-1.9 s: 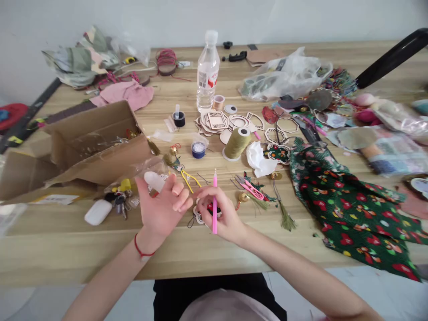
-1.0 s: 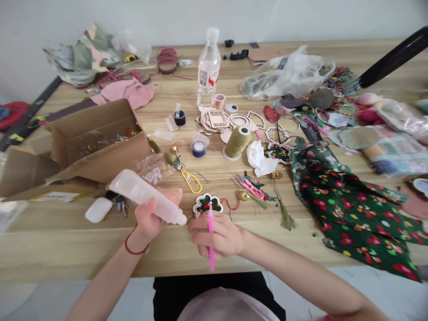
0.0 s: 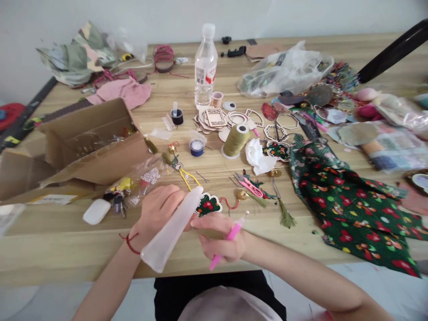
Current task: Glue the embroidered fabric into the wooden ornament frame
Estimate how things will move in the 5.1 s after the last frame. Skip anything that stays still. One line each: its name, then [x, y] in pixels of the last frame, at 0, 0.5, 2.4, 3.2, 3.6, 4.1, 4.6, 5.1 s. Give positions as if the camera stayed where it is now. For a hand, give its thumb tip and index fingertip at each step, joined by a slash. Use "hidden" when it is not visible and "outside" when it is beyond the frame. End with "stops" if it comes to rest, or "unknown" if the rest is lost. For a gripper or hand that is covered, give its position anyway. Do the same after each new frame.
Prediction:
translucent white glue bottle: [171, 231] [181, 232] hidden [139, 204] [139, 204] stops
pink picker pen: [228, 242] [222, 238] [224, 240] [204, 247] stops
right hand: [200, 243]/[193, 247] [196, 234]/[183, 240] [195, 244]/[184, 239] [187, 249]/[186, 247] [184, 255]/[185, 247] [188, 257]/[187, 251] [191, 251]/[188, 251] [190, 251]/[187, 251]

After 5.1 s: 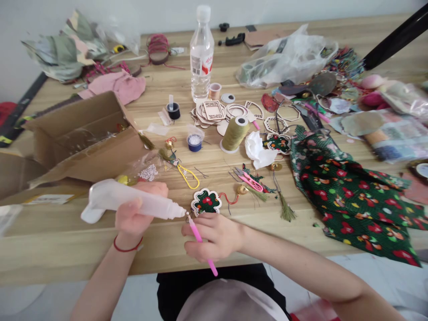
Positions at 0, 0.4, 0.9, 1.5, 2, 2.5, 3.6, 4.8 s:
translucent white glue bottle: [135, 200] [135, 200] [134, 201] [136, 201] [138, 200] [143, 197] [150, 186] [146, 177]
pink picker pen: [202, 244] [201, 244] [202, 243] [202, 242] [202, 240] [203, 241] [246, 189] [215, 207]
left hand: [135, 203]/[156, 216] [137, 202]/[155, 216] [137, 208]/[156, 217] [140, 208]/[160, 217] [136, 201]/[162, 216] [148, 198]/[167, 210] [144, 178]/[158, 202] [138, 165]/[147, 194]
right hand: [189, 247]/[186, 247] [188, 246]/[185, 246] [189, 242]/[185, 245] [190, 241]/[185, 244] [193, 240]/[187, 242] [193, 240]/[188, 243] [235, 191]/[214, 179] [208, 220]/[194, 199]

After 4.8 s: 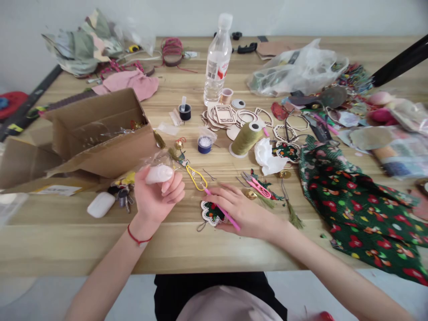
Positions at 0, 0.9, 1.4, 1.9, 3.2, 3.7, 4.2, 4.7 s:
pink picker pen: [223, 210] [239, 205] [237, 205] [236, 205] [238, 202] [234, 203] [232, 203] [237, 200]
right hand: [215, 223]/[203, 201] [221, 200]/[227, 206] [219, 197]/[227, 207] [218, 198]/[227, 207] [223, 199]/[216, 198] [222, 200]/[216, 201] [217, 203]/[217, 204] [224, 201]/[232, 209]

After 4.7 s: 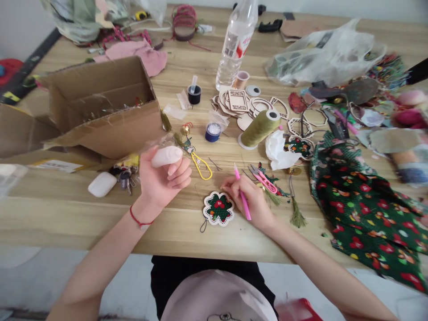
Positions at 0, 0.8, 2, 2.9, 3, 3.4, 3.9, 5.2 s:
pink picker pen: [242, 192] [236, 191] [241, 191] [231, 202] [230, 202] [238, 200] [254, 191] [240, 193]
right hand: [228, 192]/[236, 200] [225, 191]/[227, 197] [228, 190]/[231, 197] [223, 198]/[222, 208] [222, 198]/[222, 209] [231, 197]/[232, 210] [240, 189]/[245, 202] [227, 196]/[229, 199]

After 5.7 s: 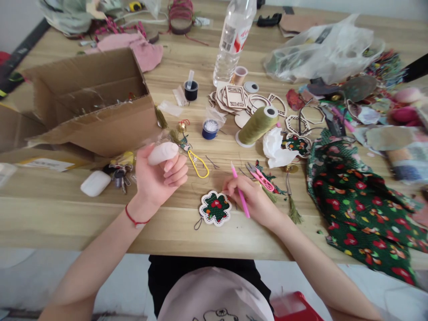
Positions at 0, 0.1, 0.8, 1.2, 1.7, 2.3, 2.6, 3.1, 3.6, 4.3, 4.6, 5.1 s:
translucent white glue bottle: [163, 153] [163, 153] [162, 153] [160, 154] [161, 153] [158, 152] [158, 152] [159, 153] [157, 152] [157, 152] [159, 154] [155, 159]
pink picker pen: [240, 190] [241, 190] [289, 170] [366, 164] [330, 164] [309, 166] [270, 181] [231, 153] [209, 150] [206, 154] [210, 153] [222, 205]
left hand: [152, 141]/[158, 166] [152, 140]/[157, 166] [153, 142]/[157, 166] [154, 141]/[157, 166] [156, 142]/[158, 167] [151, 143]/[160, 168] [151, 142]/[158, 168] [151, 139]/[156, 169] [150, 139]/[154, 169] [150, 138]/[154, 168] [153, 138]/[156, 169] [156, 146]/[164, 177]
right hand: [229, 190]/[231, 198] [230, 190]/[232, 198] [265, 165]/[275, 174] [336, 144]/[354, 160] [315, 154]/[317, 140] [281, 156]/[295, 146] [256, 172]/[253, 163] [209, 159]/[206, 164] [196, 156]/[195, 161] [194, 160]/[194, 163] [196, 159]/[194, 161] [213, 194]/[199, 191]

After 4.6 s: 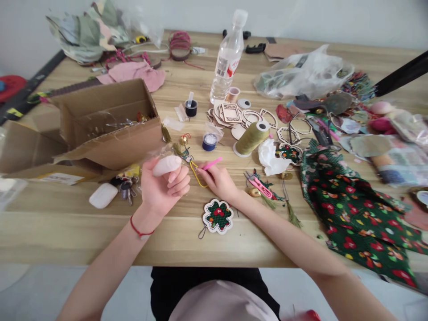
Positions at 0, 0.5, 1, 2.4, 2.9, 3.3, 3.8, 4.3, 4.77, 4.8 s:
translucent white glue bottle: [167, 166] [165, 171] [159, 186] [159, 194] [160, 193] [160, 193] [160, 195] [161, 196] [162, 190] [162, 189]
pink picker pen: [211, 164] [225, 213] [226, 213] [231, 221] [227, 227] [225, 225] [226, 226] [228, 224] [227, 223] [231, 224]
left hand: [161, 152]/[165, 180] [166, 160]/[172, 187] [179, 182]/[181, 199] [176, 196]/[178, 207] [179, 197]/[179, 206] [181, 199]/[182, 205] [181, 202]/[185, 205] [182, 205]/[187, 207] [180, 195]/[189, 201] [182, 194]/[190, 199]
right hand: [199, 169]/[197, 172] [217, 202]/[204, 199] [217, 205]/[207, 203] [220, 220]/[210, 214] [217, 225]/[207, 223] [215, 223]/[204, 221] [215, 222]/[204, 221] [220, 219]/[207, 218] [220, 219]/[208, 218] [223, 218]/[211, 217]

